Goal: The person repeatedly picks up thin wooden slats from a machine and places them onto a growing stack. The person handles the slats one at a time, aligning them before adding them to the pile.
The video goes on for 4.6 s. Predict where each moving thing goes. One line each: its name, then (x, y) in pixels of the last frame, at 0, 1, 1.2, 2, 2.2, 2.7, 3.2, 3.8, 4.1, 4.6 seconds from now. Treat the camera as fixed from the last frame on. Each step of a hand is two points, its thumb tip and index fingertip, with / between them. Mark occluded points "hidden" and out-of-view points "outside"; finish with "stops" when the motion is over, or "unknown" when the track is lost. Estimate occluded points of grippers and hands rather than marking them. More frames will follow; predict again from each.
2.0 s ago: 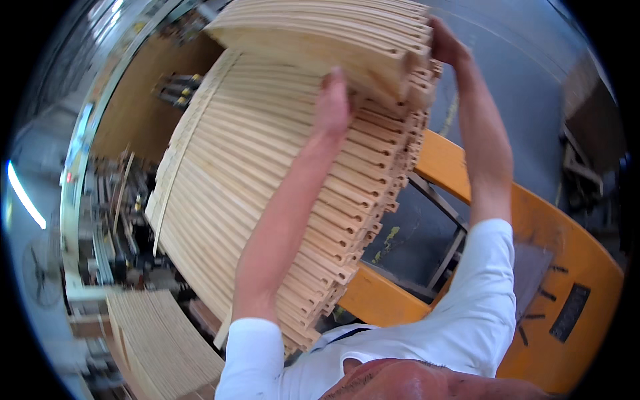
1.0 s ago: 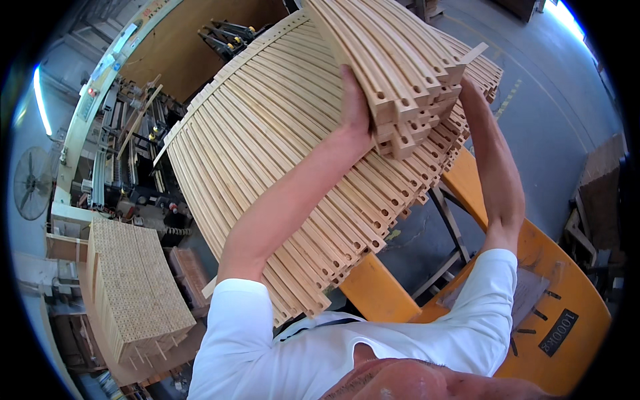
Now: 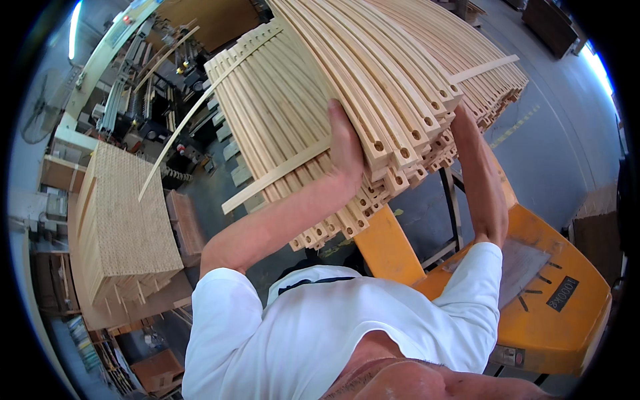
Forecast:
bundle of curved wooden slats: (365, 72) (295, 119) (292, 126) (264, 110) (264, 110) (264, 110) (264, 110) (264, 110) (264, 110) hidden
long thin wooden strip: (200, 100) (200, 100) (200, 100) (161, 180) (162, 175) (158, 184) (151, 185) (139, 206) (132, 227) (146, 307)
left hand: (331, 96)/(370, 95) (257, 171)/(301, 148) (253, 181)/(293, 154) (180, 155)/(169, 155) (181, 157)/(176, 160) (176, 159)/(178, 165) (170, 160)/(170, 166) (151, 197)/(150, 203) (142, 234)/(141, 240) (169, 304)/(171, 307)
right hand: (463, 85)/(438, 89) (407, 77)/(383, 89) (400, 77)/(376, 90) (285, 67)/(328, 24) (193, 160)/(187, 138) (246, 98)/(240, 85) (242, 98)/(236, 84) (243, 95)/(233, 79) (246, 92)/(235, 78) (251, 91)/(240, 87)

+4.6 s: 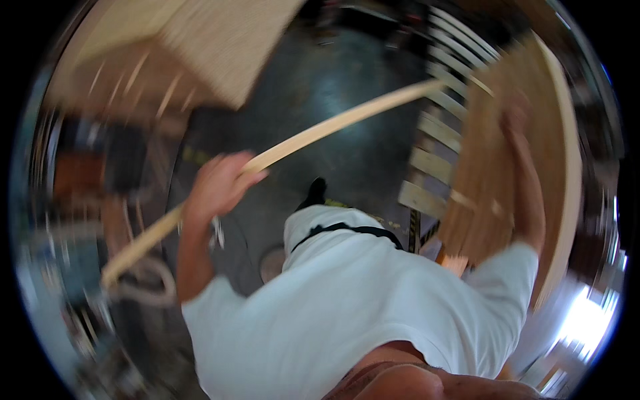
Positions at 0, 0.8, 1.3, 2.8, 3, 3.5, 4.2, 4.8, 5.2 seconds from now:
long thin wooden strip: (260, 163) (269, 187) (204, 205) hidden hidden hidden hidden hidden hidden
curved grooved wooden slat: hidden hidden hidden (520, 22) outside outside outside stops
left hand: (264, 167)/(250, 167) (279, 190)/(283, 194) (213, 216)/(210, 217) outside outside outside outside outside outside
right hand: (513, 104)/(514, 91) (354, 99)/(335, 88) (330, 97)/(324, 91) (526, 30)/(534, 28) outside outside outside stops

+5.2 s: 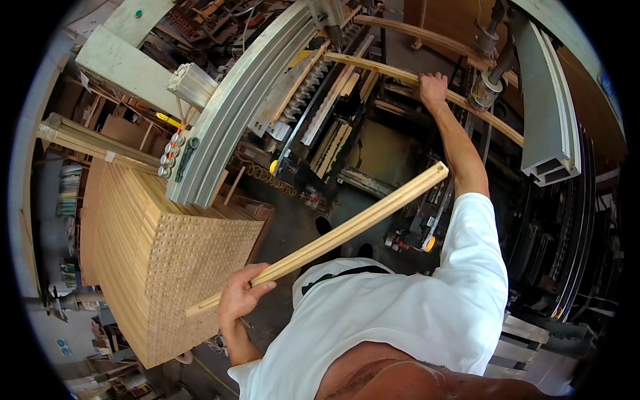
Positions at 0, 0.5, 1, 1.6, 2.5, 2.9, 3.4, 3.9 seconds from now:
curved grooved wooden slat: (322, 245) (211, 199) (117, 312) (125, 245) hidden hidden hidden hidden
curved grooved wooden slat: hidden hidden hidden hidden hidden outside outside (449, 370)
left hand: (273, 285)/(269, 269) (210, 322)/(206, 308) (105, 305)/(112, 301) (117, 228)/(121, 235) (372, 396)/(388, 394) (380, 349)/(385, 344) (408, 223)/(411, 214) (426, 95)/(428, 74)
right hand: (424, 83)/(424, 80) (425, 81)/(425, 81) (374, 90)/(379, 77) (307, 227)/(310, 217) outside outside outside (426, 397)/(450, 388)

